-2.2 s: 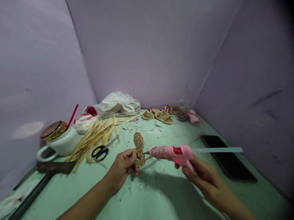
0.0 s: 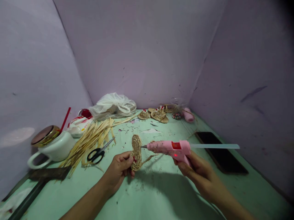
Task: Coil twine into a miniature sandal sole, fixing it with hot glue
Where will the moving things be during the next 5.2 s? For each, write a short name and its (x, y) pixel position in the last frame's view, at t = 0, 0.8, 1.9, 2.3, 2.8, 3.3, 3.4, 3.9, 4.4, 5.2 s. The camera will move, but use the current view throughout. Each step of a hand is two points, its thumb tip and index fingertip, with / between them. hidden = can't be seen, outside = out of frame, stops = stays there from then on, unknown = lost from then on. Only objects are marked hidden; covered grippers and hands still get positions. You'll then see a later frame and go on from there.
coiled twine sandal sole: (136, 152) (138, 154) (135, 153) (134, 153) (129, 164) (123, 142) (121, 141) (134, 169) (137, 172) (139, 172)
pink hot glue gun: (173, 149) (176, 146) (171, 158) (173, 151) (173, 151) (172, 156) (169, 149) (170, 133) stops
loose length of braided twine: (148, 159) (152, 160) (160, 146) (164, 141) (164, 143) (151, 142) (146, 137) (158, 144) (161, 147) (168, 142)
right hand: (178, 162)/(177, 165) (178, 160)/(177, 161) (181, 160)/(186, 165) (149, 146)/(152, 149) (142, 161)/(149, 170) (179, 166)/(182, 168) (174, 158)/(176, 161) (162, 152)/(165, 152) (146, 180)/(145, 180) (151, 177)/(154, 167)

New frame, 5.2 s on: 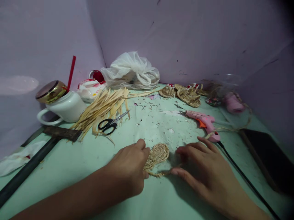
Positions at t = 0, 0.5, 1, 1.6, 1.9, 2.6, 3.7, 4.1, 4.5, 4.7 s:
loose length of braided twine: (211, 134) (233, 164) (248, 183) (241, 172) (237, 166) (237, 171) (250, 170) stops
left hand: (145, 173)/(149, 163) (145, 174)/(148, 163) (145, 174)/(148, 163) (145, 173)/(150, 160) (145, 173)/(151, 160) (151, 168)/(148, 165) (155, 165)/(153, 156) (158, 176)/(157, 154) (156, 164)/(154, 156) (156, 161)/(154, 155)
right hand: (173, 167)/(177, 157) (171, 181)/(176, 186) (172, 185)/(177, 194) (169, 174)/(178, 178) (166, 166)/(175, 169) (165, 162)/(173, 169) (175, 160)/(173, 163) stops

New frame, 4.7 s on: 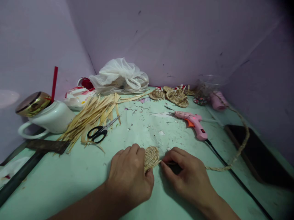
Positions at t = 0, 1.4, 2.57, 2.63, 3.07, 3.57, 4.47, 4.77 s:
coiled twine sandal sole: (150, 158) (150, 160) (147, 152) (146, 150) (149, 157) (151, 155) (145, 146) (145, 146)
pink hot glue gun: (192, 120) (192, 120) (192, 120) (192, 120) (192, 120) (193, 126) (199, 145) (196, 144)
loose length of braided twine: (229, 166) (227, 161) hidden hidden (206, 161) stops
left hand: (146, 167)/(146, 159) (143, 169)/(145, 163) (141, 158)/(144, 151) (140, 156)/(142, 148) (143, 162)/(147, 154) (144, 161)/(148, 150) (138, 152)/(142, 144) (139, 153)/(143, 143)

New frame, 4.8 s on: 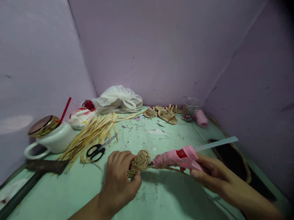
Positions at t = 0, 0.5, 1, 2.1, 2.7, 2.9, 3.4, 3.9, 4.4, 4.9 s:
coiled twine sandal sole: (139, 163) (139, 163) (140, 163) (144, 166) (145, 168) (142, 167) (140, 169) (141, 170) (141, 171) (143, 172)
pink hot glue gun: (179, 158) (182, 157) (183, 154) (183, 151) (181, 151) (182, 138) (172, 136) (175, 138) stops
loose length of braided twine: (184, 172) (184, 172) (184, 172) (184, 172) (184, 172) (184, 172) (184, 172) (221, 187) (214, 188) (213, 184)
left hand: (134, 169)/(137, 160) (134, 169)/(138, 160) (134, 169)/(138, 160) (137, 172)/(141, 161) (137, 174)/(143, 163) (136, 173)/(140, 163) (135, 175)/(138, 166) (135, 175)/(139, 166) (135, 178)/(139, 169) (135, 178)/(141, 170)
right hand: (187, 169)/(174, 154) (189, 168)/(177, 153) (190, 166)/(177, 152) (190, 162)/(179, 154) (188, 162)/(179, 156) (187, 148)/(183, 145) (174, 147)/(172, 146) (161, 177)/(159, 174) (160, 172)/(158, 174) (162, 166)/(156, 168)

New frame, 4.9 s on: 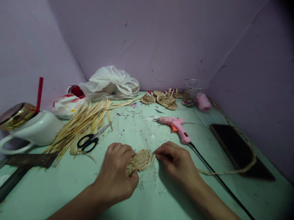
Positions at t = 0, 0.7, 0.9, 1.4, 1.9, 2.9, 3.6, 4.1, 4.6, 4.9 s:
coiled twine sandal sole: (140, 161) (141, 163) (141, 163) (142, 165) (144, 167) (145, 167) (145, 164) stops
loose length of braided twine: (221, 174) (222, 165) (221, 162) (218, 154) (214, 148) (201, 145) (204, 146) stops
left hand: (132, 168)/(137, 159) (131, 170)/(139, 163) (133, 169)/(140, 163) (132, 171)/(143, 164) (133, 168)/(144, 163) (134, 169)/(145, 162) (135, 171)/(141, 164) (135, 171)/(141, 163) (136, 172)/(141, 165) (136, 173)/(142, 159)
right hand: (160, 154)/(154, 156) (158, 152)/(153, 152) (157, 152)/(153, 153) (156, 152)/(157, 154) (169, 149)/(159, 147) (166, 168)/(152, 164) (151, 172)/(148, 155) stops

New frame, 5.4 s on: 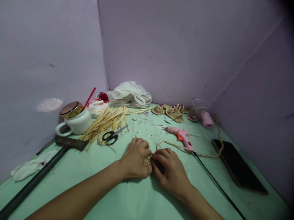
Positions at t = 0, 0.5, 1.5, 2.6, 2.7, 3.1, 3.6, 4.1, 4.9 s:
coiled twine sandal sole: (148, 160) (150, 159) (151, 159) (166, 160) (165, 160) (166, 163) (165, 165) (159, 149) (153, 155)
loose length of braided twine: (205, 155) (205, 155) (205, 155) (166, 135) (165, 135) (165, 135) (165, 136) (169, 137) (168, 138)
left hand: (150, 165)/(151, 161) (150, 164)/(151, 161) (151, 164)/(151, 147) (163, 171)/(161, 160) (163, 171)/(160, 161) (165, 173)/(161, 162) (168, 175)/(164, 165) (155, 150)/(155, 148) (154, 151)/(152, 151)
right hand: (156, 165)/(151, 162) (155, 165)/(149, 163) (155, 166)/(154, 155) (173, 146)/(171, 146) (173, 146)/(171, 146) (171, 146)/(169, 149) (169, 148)/(169, 152) (172, 150)/(169, 148) (165, 157)/(162, 151)

